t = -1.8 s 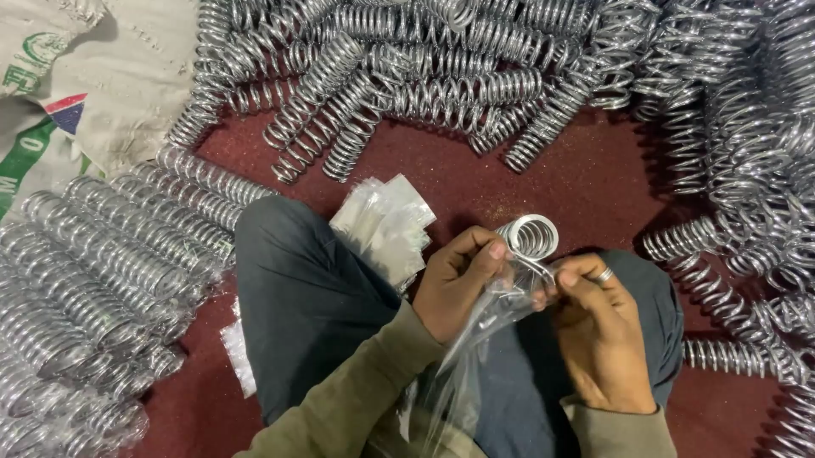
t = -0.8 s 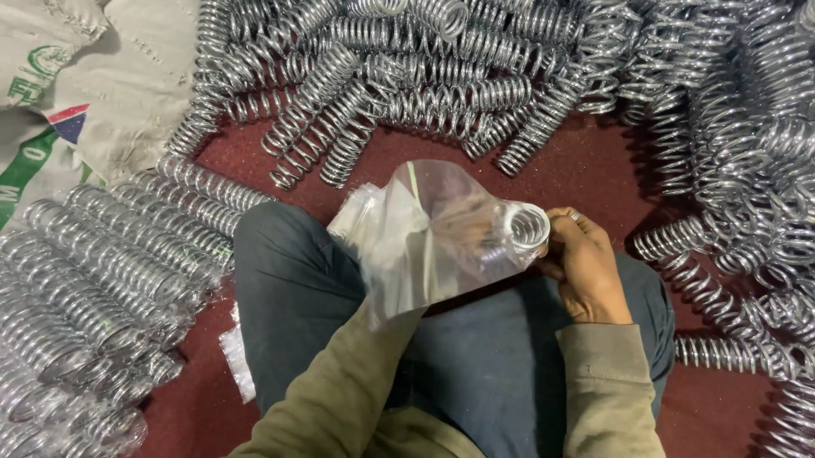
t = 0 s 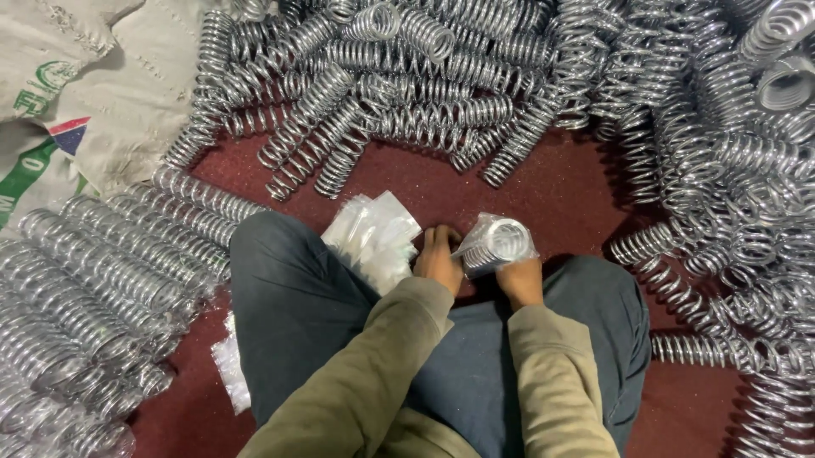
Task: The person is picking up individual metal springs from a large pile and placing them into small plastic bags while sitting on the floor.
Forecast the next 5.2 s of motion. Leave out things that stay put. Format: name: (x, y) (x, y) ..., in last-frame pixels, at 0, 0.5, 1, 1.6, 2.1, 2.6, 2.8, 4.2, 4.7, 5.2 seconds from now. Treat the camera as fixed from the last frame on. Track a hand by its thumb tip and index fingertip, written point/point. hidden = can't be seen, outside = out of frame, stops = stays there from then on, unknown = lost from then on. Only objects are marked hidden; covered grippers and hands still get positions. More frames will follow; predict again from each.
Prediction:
metal coil spring: (497, 244) (485, 210) (390, 310) (374, 309) (307, 342) (361, 331) (398, 331) hidden hidden hidden
clear plastic bag: (497, 242) (511, 188) (474, 267) (444, 268) (433, 288) (438, 305) (460, 308) hidden hidden hidden
metal coil spring: (647, 243) (647, 243) (647, 243) (647, 243) (647, 243) (647, 243) (647, 243) hidden (510, 236) (464, 258)
left hand: (458, 252)/(456, 241) (485, 264)/(462, 237) (464, 274)/(463, 260) (462, 278)/(457, 250) (468, 301)/(448, 259) (454, 328)/(475, 309) (456, 345)/(425, 292) (245, 277)/(232, 250) (353, 224)/(350, 211) (337, 205)/(345, 197)
right hand: (503, 257)/(509, 233) (446, 288)/(497, 248) (488, 236)/(503, 206) (474, 256)/(478, 259) (458, 272)/(463, 274) (473, 318)/(479, 276) (487, 328)/(457, 291) unknown

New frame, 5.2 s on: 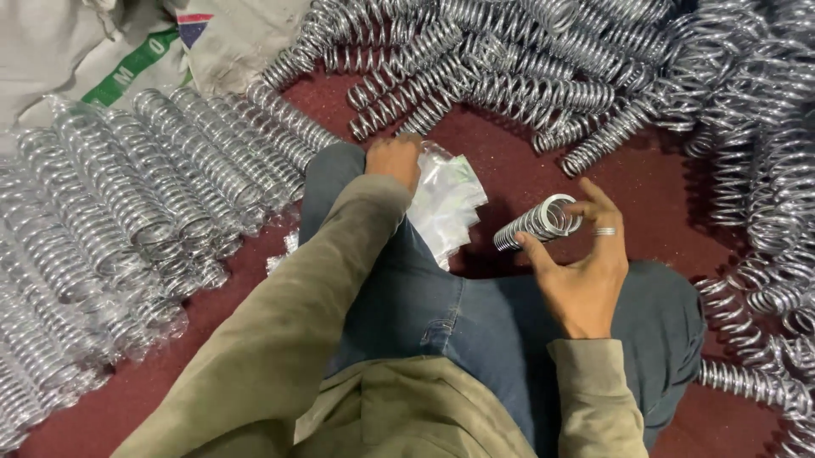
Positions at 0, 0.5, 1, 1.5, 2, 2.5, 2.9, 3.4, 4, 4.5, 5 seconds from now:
metal coil spring: (537, 223) (550, 214) (550, 214) (550, 214) (550, 214) (550, 214) (561, 209) (558, 181) (566, 216) (533, 237) (87, 145)
clear plastic bag: (430, 165) (521, 268) (493, 363) (527, 311) (516, 243) (533, 236) (546, 226) (536, 207) (546, 271) (526, 271) (102, 161)
left hand: (407, 158)/(416, 152) (534, 218)/(494, 239) (537, 294)/(536, 303) (545, 193)/(539, 206) (513, 215)/(507, 218) (498, 221)/(489, 224) (504, 244)/(508, 207) (535, 253)/(515, 209) (571, 275)/(572, 282) (504, 288)/(482, 263) (193, 227)/(113, 178)
right hand: (518, 233)/(566, 213) (582, 219)/(581, 227) (579, 275)/(577, 292) (589, 206)/(583, 215) (548, 221)/(542, 210) (551, 261)/(550, 262) (531, 257)/(548, 246) (510, 266)/(537, 230) (567, 278)/(584, 266) (560, 298)/(530, 259) (415, 342)/(420, 273)

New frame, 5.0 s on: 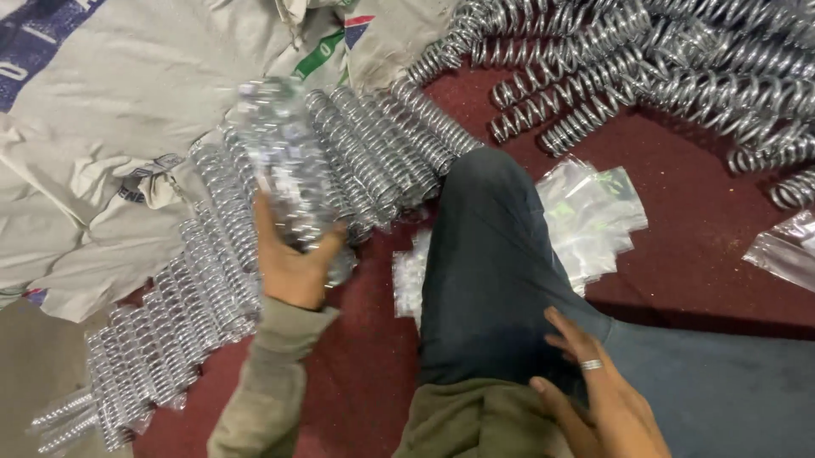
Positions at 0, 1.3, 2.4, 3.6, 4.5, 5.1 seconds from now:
metal coil spring: hidden (709, 113) (740, 275) (751, 273) stops
clear plastic bag: (787, 252) (787, 252) (787, 252) (617, 263) (621, 378) (686, 226)
left hand: (345, 228)/(292, 180) (561, 219)/(557, 201) (566, 219)/(561, 204) (616, 224)/(619, 225) (685, 301)/(673, 344) (724, 241)/(717, 248)
right hand: (537, 380)/(551, 305) (750, 144)/(766, 158) (740, 276)/(787, 283) (690, 406)/(700, 404) (729, 371)/(723, 385) (796, 264)/(764, 269)

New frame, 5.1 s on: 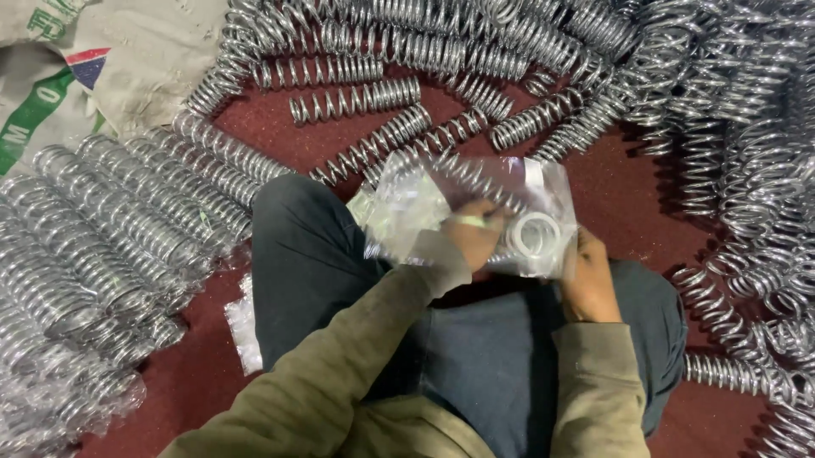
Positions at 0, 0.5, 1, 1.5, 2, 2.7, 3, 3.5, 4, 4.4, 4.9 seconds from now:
metal coil spring: (525, 238) (513, 241) (531, 245) (570, 281) (531, 296) (241, 275) outside outside hidden hidden hidden
clear plastic bag: (471, 214) (531, 223) (545, 237) (569, 282) (537, 305) (235, 267) outside outside hidden hidden hidden
metal coil spring: (479, 182) (479, 182) (479, 182) (479, 182) (479, 182) (479, 182) (479, 182) (493, 193) (505, 219) (525, 254) (497, 240)
left hand: (501, 219)/(500, 224) (476, 229)/(467, 235) (501, 269)/(498, 235) (552, 341)/(563, 270) (573, 329)/(569, 334) (297, 288)/(265, 244) outside (58, 304)/outside (380, 216)/(369, 207) (364, 188)/(372, 196) (357, 176)/(353, 167)
right hand: (545, 227)/(530, 235) (516, 260)/(523, 257) (493, 276)/(503, 262) (596, 310)/(596, 293) (569, 338)/(590, 336) (348, 377)/(344, 297) (468, 323)/(465, 277) (512, 240)/(534, 195) (529, 247)/(542, 228) (466, 258)/(500, 220) (453, 256)/(476, 232)

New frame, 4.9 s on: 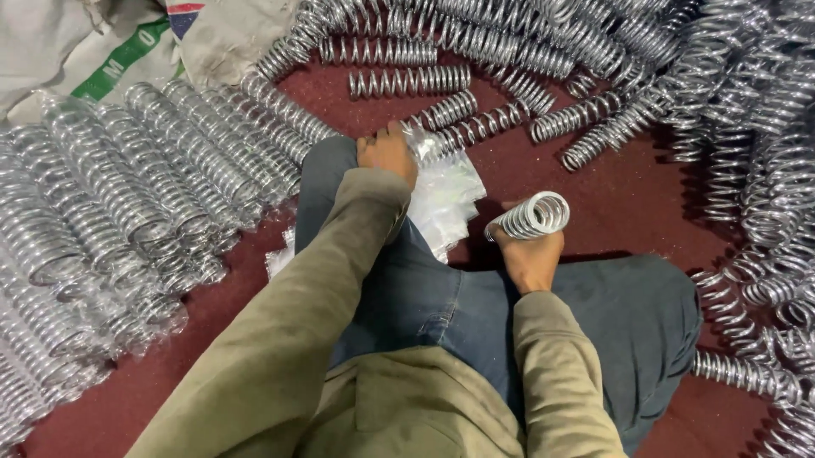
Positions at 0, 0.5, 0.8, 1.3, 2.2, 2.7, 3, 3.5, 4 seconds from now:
metal coil spring: (528, 219) (533, 212) (533, 212) (533, 212) (533, 212) (545, 213) (546, 205) (550, 183) (536, 220)
clear plastic bag: (420, 146) (517, 204) (534, 293) (515, 327) (491, 215) (536, 213) (533, 212) (520, 237) (524, 259)
left hand: (399, 153)/(397, 144) (515, 187)/(498, 162) (482, 256)/(510, 299) (517, 260)/(516, 292) (521, 199)/(513, 204) (490, 229)/(501, 205) (516, 250)/(506, 213) (527, 247)/(539, 213) (561, 285)/(568, 250)
right hand: (486, 230)/(509, 210) (524, 210)/(573, 152) (643, 216)/(626, 229) (555, 269)/(553, 286) (528, 230)/(531, 226) (532, 243)/(540, 224) (501, 254)/(518, 229) (537, 224)/(535, 222) (547, 267)/(556, 235)

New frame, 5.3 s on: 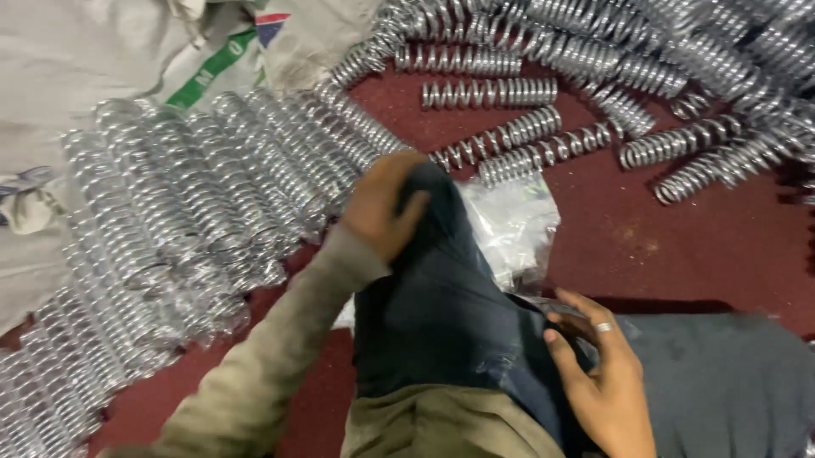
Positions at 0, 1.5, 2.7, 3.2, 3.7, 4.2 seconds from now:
metal coil spring: (550, 153) (633, 246) stops
clear plastic bag: (535, 305) (564, 278) (554, 277) (554, 277) hidden hidden
clear plastic bag: hidden hidden hidden (520, 224) (667, 397) (569, 412)
left hand: (415, 192)/(417, 156) (551, 282)/(558, 274) (529, 245)/(505, 232) (523, 221)/(520, 218) (611, 377)/(629, 357) (625, 348)/(624, 368)
right hand: (551, 336)/(562, 295) (595, 234)/(644, 210) (677, 314)/(713, 314) (662, 322)/(677, 319) (764, 360)/(750, 367) (688, 346)/(676, 367)

